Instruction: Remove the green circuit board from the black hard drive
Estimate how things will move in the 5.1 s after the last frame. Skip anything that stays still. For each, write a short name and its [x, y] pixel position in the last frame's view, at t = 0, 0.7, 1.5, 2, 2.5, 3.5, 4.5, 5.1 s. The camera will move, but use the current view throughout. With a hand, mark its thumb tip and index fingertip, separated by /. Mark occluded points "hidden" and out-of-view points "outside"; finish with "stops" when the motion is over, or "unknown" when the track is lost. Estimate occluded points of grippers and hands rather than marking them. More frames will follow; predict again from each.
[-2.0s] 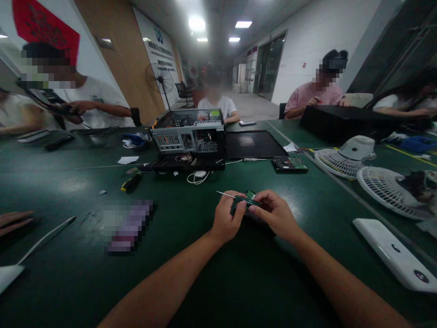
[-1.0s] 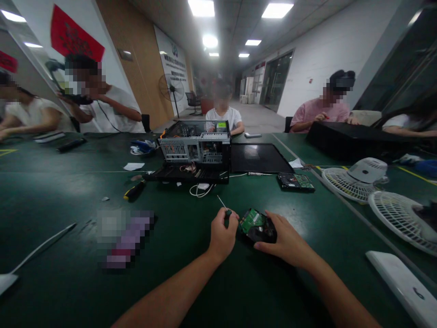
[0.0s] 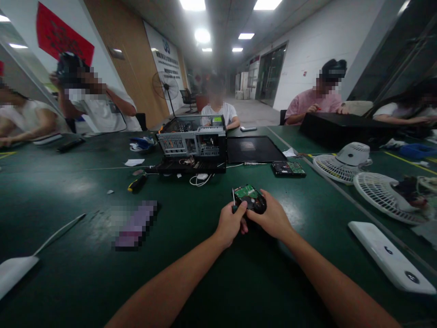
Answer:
black hard drive: [251, 200] [256, 206] [322, 197] [325, 191] [300, 204] [242, 233] [249, 227] [246, 224]
green circuit board: [247, 193] [250, 193] [312, 190] [309, 188] [289, 194] [289, 194] [290, 190] [287, 190]
screwdriver with dark green handle: [235, 206] [229, 202] [230, 202] [229, 204] [230, 203] [232, 200] [249, 232] [247, 229]
left hand: [248, 201]/[247, 207] [242, 198]/[243, 203] [239, 201]/[240, 203] [238, 201]/[239, 202] [237, 201]/[239, 197] [237, 204]/[233, 203] [250, 249]/[242, 206] [245, 248]/[243, 205]
right hand: [248, 209]/[258, 189] [266, 190]/[245, 200] [330, 181]/[307, 191] [321, 171]/[319, 184] unknown

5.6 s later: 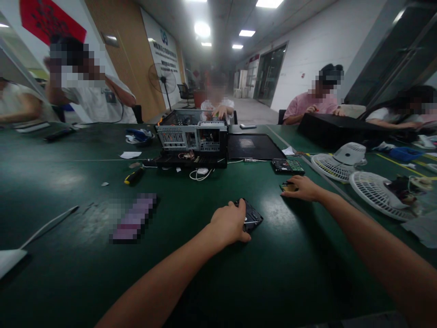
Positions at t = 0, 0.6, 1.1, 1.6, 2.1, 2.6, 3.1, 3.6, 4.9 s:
black hard drive: [249, 217] [249, 216] [249, 217] [249, 217] [243, 211] [238, 204] [236, 204] [231, 203] [231, 203]
green circuit board: [288, 188] [289, 178] [291, 187] [306, 184] [293, 182] [285, 183] [281, 180] [272, 186] [265, 190]
screwdriver with dark green handle: [250, 222] [248, 222] [246, 220] [247, 221] [239, 211] [232, 202] [229, 199] [199, 201] [203, 205]
left hand: [249, 240]/[245, 200] [248, 240]/[244, 197] [248, 239]/[244, 196] [247, 240]/[244, 197] [240, 232]/[240, 191] [234, 222]/[232, 184] [232, 217]/[230, 182] [200, 199]/[205, 191] [206, 204]/[211, 195]
right hand: [283, 192]/[286, 182] [284, 173]/[290, 178] [289, 177]/[293, 184] [307, 180]/[313, 187] [294, 182]/[296, 189] [287, 186]/[288, 188] [276, 181]/[276, 183] [269, 191]/[270, 191] [266, 189]/[265, 189]

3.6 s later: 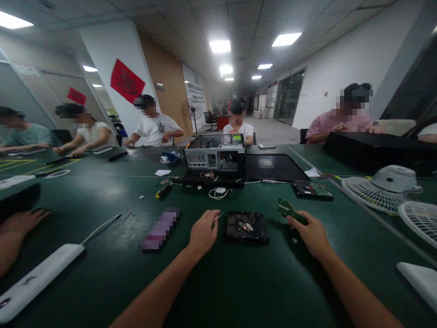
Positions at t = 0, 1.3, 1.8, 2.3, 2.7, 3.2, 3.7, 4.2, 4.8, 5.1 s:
green circuit board: [290, 211] [282, 216] [287, 215] [288, 216] [279, 212] [264, 220] [260, 223] stops
screwdriver with dark green handle: [215, 220] [219, 226] [218, 226] [219, 225] [218, 226] [220, 230] stops
left hand: [217, 219]/[221, 211] [222, 225]/[227, 216] [222, 223]/[227, 217] [224, 222]/[227, 214] [226, 225]/[226, 221] [229, 229]/[230, 231] stops
right hand: [287, 217]/[289, 217] [284, 214]/[283, 215] [287, 211]/[287, 211] [283, 210]/[288, 207] [274, 212]/[281, 204] [263, 221]/[272, 201] [259, 226]/[265, 204] [260, 227]/[264, 204] [259, 227]/[263, 207] [259, 228]/[263, 210]

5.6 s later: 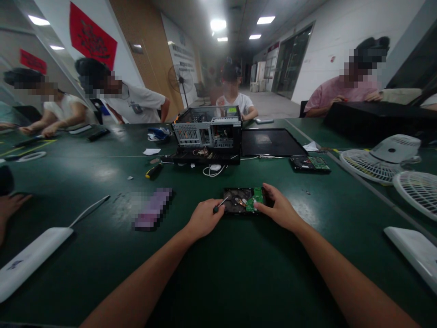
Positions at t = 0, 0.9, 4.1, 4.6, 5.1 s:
screwdriver with dark green handle: [218, 207] [218, 207] [288, 187] [287, 188] [292, 186]
right hand: [256, 203]/[261, 183] [256, 203]/[257, 188] [289, 179]/[286, 180] [289, 179]/[285, 180] [293, 178]/[289, 180]

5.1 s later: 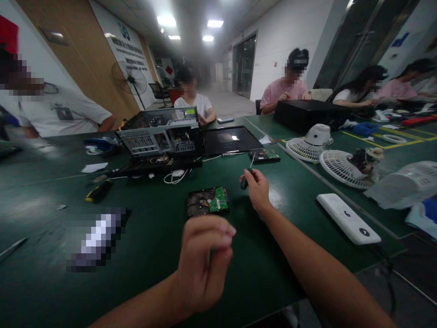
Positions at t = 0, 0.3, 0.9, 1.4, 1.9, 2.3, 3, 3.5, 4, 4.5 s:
screwdriver with dark green handle: [247, 178] [261, 172] [276, 175] [271, 177] [270, 177] [269, 177] [262, 176] [250, 182] stops
left hand: [220, 222]/[220, 217] [226, 201]/[226, 205] [234, 214]/[231, 225] [237, 214]/[235, 224] [243, 219]/[244, 229] [244, 223]/[238, 223] [236, 225]/[238, 223] [221, 212]/[222, 200] [222, 213]/[223, 200] [226, 216]/[225, 202]
right hand: [246, 170]/[244, 173] [255, 174]/[256, 173] [274, 178]/[273, 177] [267, 180]/[267, 179] [267, 179]/[268, 179] [266, 179]/[266, 178] [259, 178]/[259, 178] [248, 185]/[247, 183] stops

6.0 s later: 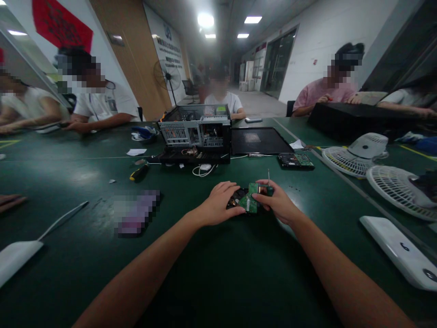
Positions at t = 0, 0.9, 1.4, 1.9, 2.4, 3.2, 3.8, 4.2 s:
screwdriver with dark green handle: [269, 188] [269, 189] [267, 190] [266, 191] [265, 193] [266, 191] [263, 193] [289, 183]
left hand: [245, 212]/[242, 187] [245, 203]/[249, 197] [244, 203]/[245, 198] [243, 204]/[244, 197] [242, 204]/[244, 199] [250, 218]/[252, 209] [253, 226]/[253, 207] [253, 228]/[257, 210]
right hand: [253, 194]/[256, 183] [253, 194]/[254, 180] [252, 195]/[253, 182] [250, 196]/[252, 184] [249, 197]/[251, 184] [254, 190]/[254, 185] [262, 191]/[261, 192] [286, 179]/[283, 178]

